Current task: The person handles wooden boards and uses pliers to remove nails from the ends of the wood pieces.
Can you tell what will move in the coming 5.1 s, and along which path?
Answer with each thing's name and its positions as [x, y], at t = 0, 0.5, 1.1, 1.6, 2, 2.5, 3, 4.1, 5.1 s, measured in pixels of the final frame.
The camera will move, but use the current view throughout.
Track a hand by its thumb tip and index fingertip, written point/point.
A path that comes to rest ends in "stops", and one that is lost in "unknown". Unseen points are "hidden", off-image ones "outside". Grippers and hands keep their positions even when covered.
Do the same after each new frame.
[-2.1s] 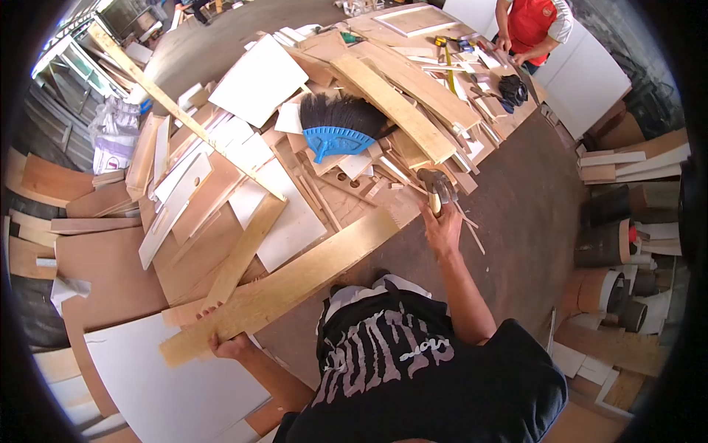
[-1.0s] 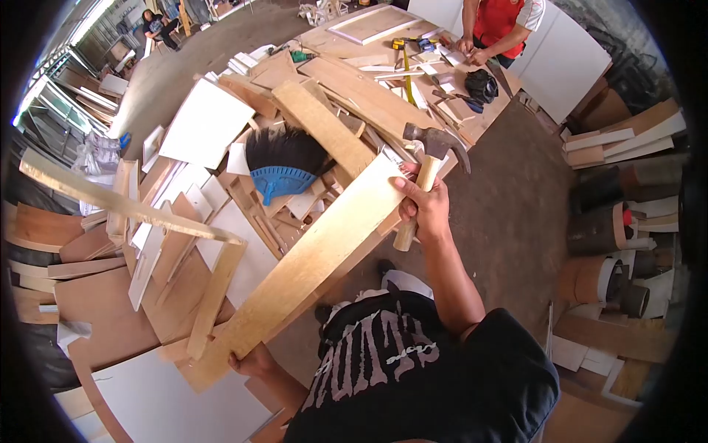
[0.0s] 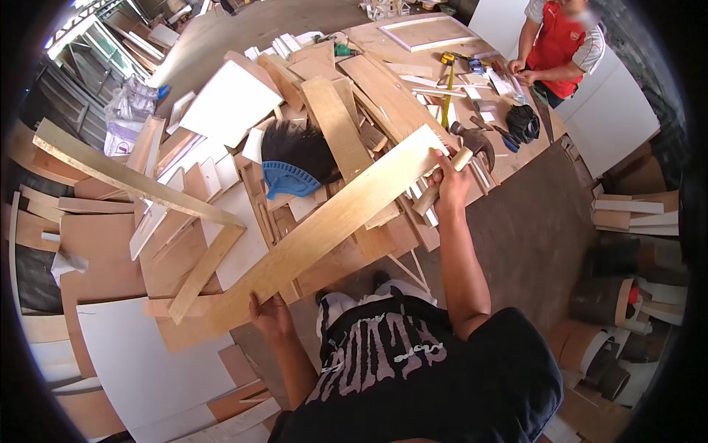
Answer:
claw hammer with wooden handle: [459, 162] [445, 152] [421, 172] [352, 228] [341, 249] [355, 247] [379, 183] [373, 138] [322, 299]
long plywood board: [317, 233] [321, 218] [308, 206] [305, 227] [309, 242] [330, 228] [344, 194] [358, 161] [368, 142]
left hand: [249, 297]/[251, 282] [250, 289]/[252, 275] [263, 266]/[268, 255] [302, 279]/[294, 265] [299, 293]/[298, 272] [258, 318]/[272, 302] [302, 310]/[308, 290] [375, 248]/[367, 227] [275, 298]/[280, 285]
right hand: [439, 150]/[445, 152] [427, 146]/[430, 145] [401, 176]/[402, 178] [325, 242]/[343, 235] [303, 252]/[327, 246] [320, 248]/[342, 243] [347, 196]/[366, 188] [367, 157]/[379, 136] [307, 315]/[324, 297]

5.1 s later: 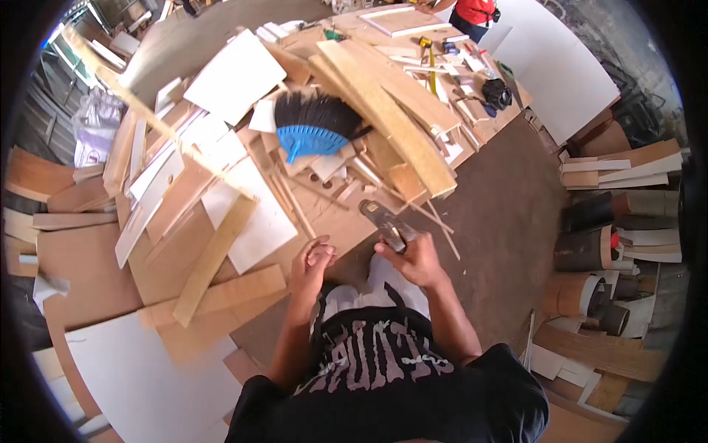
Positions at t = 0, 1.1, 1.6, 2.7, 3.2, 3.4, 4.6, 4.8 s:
claw hammer with wooden handle: [389, 229] [306, 301] [292, 289] [222, 233] [227, 253] [238, 242] [230, 261] [250, 254]
long plywood board: [155, 122] [155, 122] [156, 111] [76, 168] [85, 173] [102, 164] [91, 183] [94, 186]
left hand: [328, 248]/[328, 237] [180, 266]/[167, 244] [172, 117]/[127, 100] [74, 157]/[51, 144] [82, 160]/[62, 149] [105, 163]/[81, 145] [45, 196]/[86, 158] [44, 197]/[84, 156]
right hand: [378, 248]/[388, 230] [292, 306]/[296, 310] [277, 296]/[285, 299] [219, 245]/[231, 234] [226, 262]/[236, 250] [236, 254]/[247, 248] [228, 271]/[239, 260] [246, 267]/[256, 256]

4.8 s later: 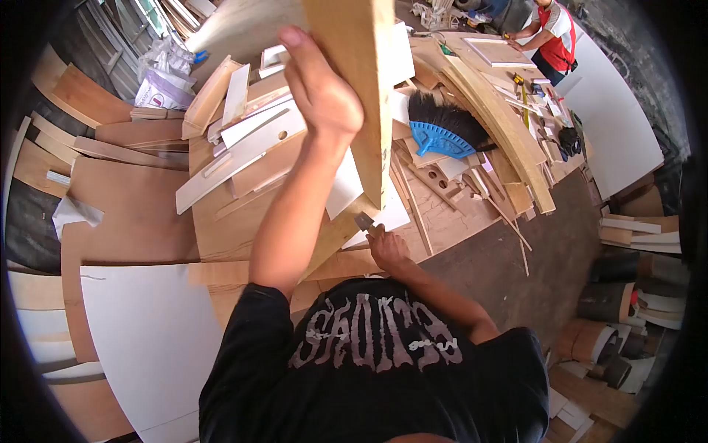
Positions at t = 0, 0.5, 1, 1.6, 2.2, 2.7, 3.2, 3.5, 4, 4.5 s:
claw hammer with wooden handle: [373, 229] [376, 229] [394, 229] [413, 203] [419, 214] stops
long plywood board: [363, 83] [339, 79] [232, 98] [229, 221] [271, 236] [338, 247] [475, 268] [515, 252] [545, 183] [549, 174]
left hand: [268, 40]/[344, 43] [224, 45]/[315, 43] [178, 85]/[227, 74] [152, 225]/[177, 211] [180, 234]/[198, 229] [241, 221]/[262, 219] [424, 245]/[415, 218] [520, 239]/[504, 214] [578, 189]/[559, 164] [576, 179]/[565, 166]
right hand: [368, 241]/[379, 233] [373, 238]/[382, 234] [387, 235]/[395, 235] [412, 212]/[416, 205] [438, 219]/[429, 212] [478, 287]/[483, 280] [565, 306]/[562, 305] [587, 292]/[584, 290] [597, 253]/[594, 250] [592, 231]/[589, 232]

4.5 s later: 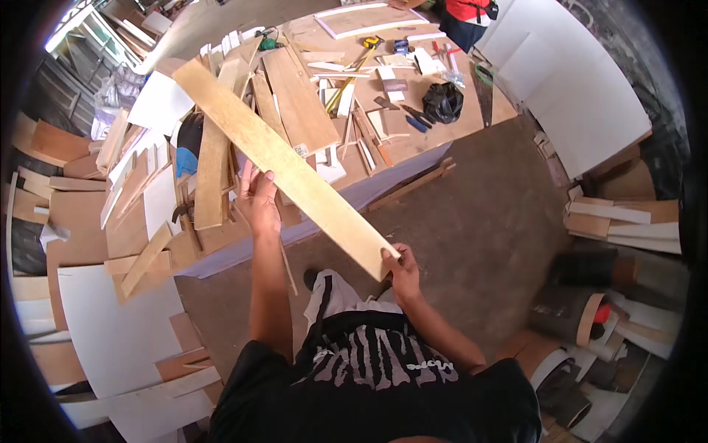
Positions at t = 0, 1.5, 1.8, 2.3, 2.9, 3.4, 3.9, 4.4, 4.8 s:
long plywood board: [285, 168] [299, 112] stops
black-handled pliers: [414, 113] [414, 113] [414, 113] [411, 117] [350, 197] [263, 345] [194, 323] [149, 296] [141, 270]
left hand: [271, 174]/[254, 159] [372, 136]/[369, 133] [407, 126]/[401, 123] [396, 141]/[391, 142] [334, 220]/[333, 215] [273, 378]/[271, 369] [200, 362]/[203, 355] [150, 320]/[151, 315] [146, 269]/[136, 255]
right hand: [389, 250]/[392, 250] [391, 125]/[391, 120] [417, 122]/[420, 110] [413, 125]/[417, 117] [361, 210]/[350, 201] [269, 353]/[268, 351] [196, 334]/[205, 332] [150, 304]/[151, 297] [140, 277]/[147, 278]

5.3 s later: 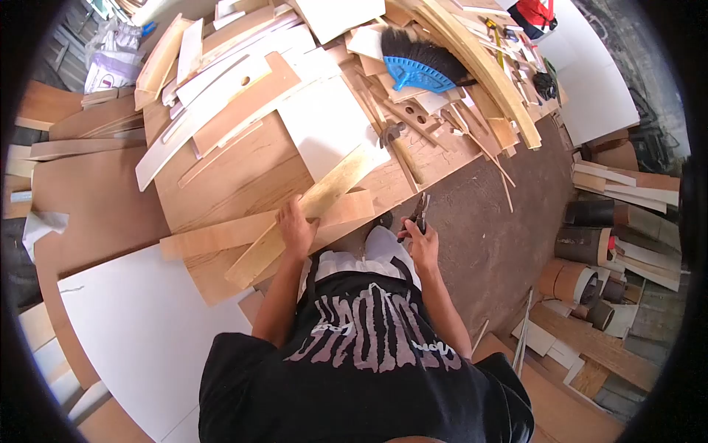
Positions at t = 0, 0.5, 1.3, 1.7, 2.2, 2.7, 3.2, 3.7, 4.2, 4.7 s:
short plywood board: [303, 213] [309, 209] [325, 205] [328, 217] [327, 219] [336, 217] [356, 220] [344, 220] [309, 239] [284, 258]
black-handled pliers: [418, 216] [421, 171] [447, 166] [436, 181] [437, 185] [445, 185] [476, 188] [483, 186] [463, 189] [433, 216]
left hand: [318, 219]/[300, 197] [303, 227]/[297, 217] [324, 217]/[324, 185] [329, 221]/[320, 193] [327, 224]/[321, 198] [385, 228]/[361, 175] [416, 228]/[409, 185] [413, 239]/[414, 189] [383, 262]/[386, 209] [348, 297]/[352, 239]
right hand: [408, 220]/[404, 222] [409, 179]/[404, 178] [438, 179]/[443, 190] [433, 191]/[431, 204] [432, 199]/[439, 202] [444, 205]/[444, 215] [477, 208]/[476, 197] [483, 204]/[482, 185] [468, 178]/[467, 164] [451, 192]/[445, 176]

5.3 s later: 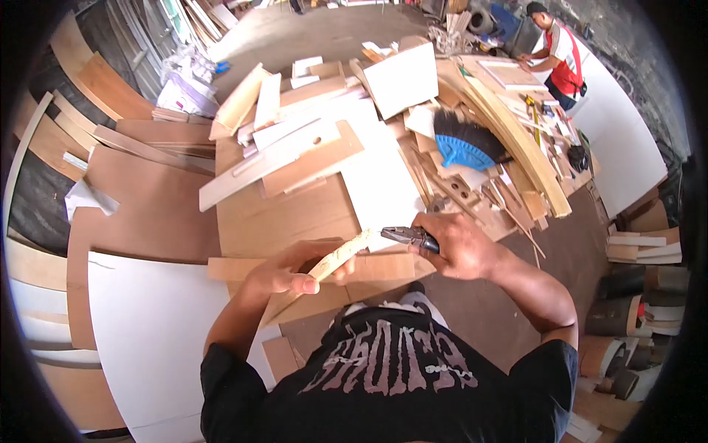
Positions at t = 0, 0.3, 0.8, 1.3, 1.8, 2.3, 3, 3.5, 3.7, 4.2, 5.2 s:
short plywood board: [315, 275] [308, 269] [313, 290] [289, 273] [358, 284] [419, 274] [421, 270] [418, 259] [410, 245] [372, 241] [295, 178]
black-handled pliers: [410, 237] [401, 227] [418, 241] [465, 181] [450, 236] [467, 230] [463, 236] [466, 223] [455, 218] [415, 230] [391, 217]
left hand: [318, 293]/[356, 268] [310, 266]/[345, 243] [320, 291]/[350, 273] [270, 266]/[294, 225] [361, 259]/[356, 257] [426, 249]/[424, 256] [423, 241]/[421, 252] [417, 236]/[412, 236] [406, 227]/[400, 224] [360, 232]/[359, 205] [328, 254]/[329, 233]
right hand: [417, 249]/[420, 233] [412, 240]/[418, 221] [448, 231]/[439, 219] [469, 188]/[475, 178] [443, 243]/[451, 246] [461, 236]/[468, 239] [458, 231]/[461, 242] [463, 225]/[461, 227] [454, 226]/[449, 218] [404, 252]/[404, 238] [362, 240]/[375, 225]

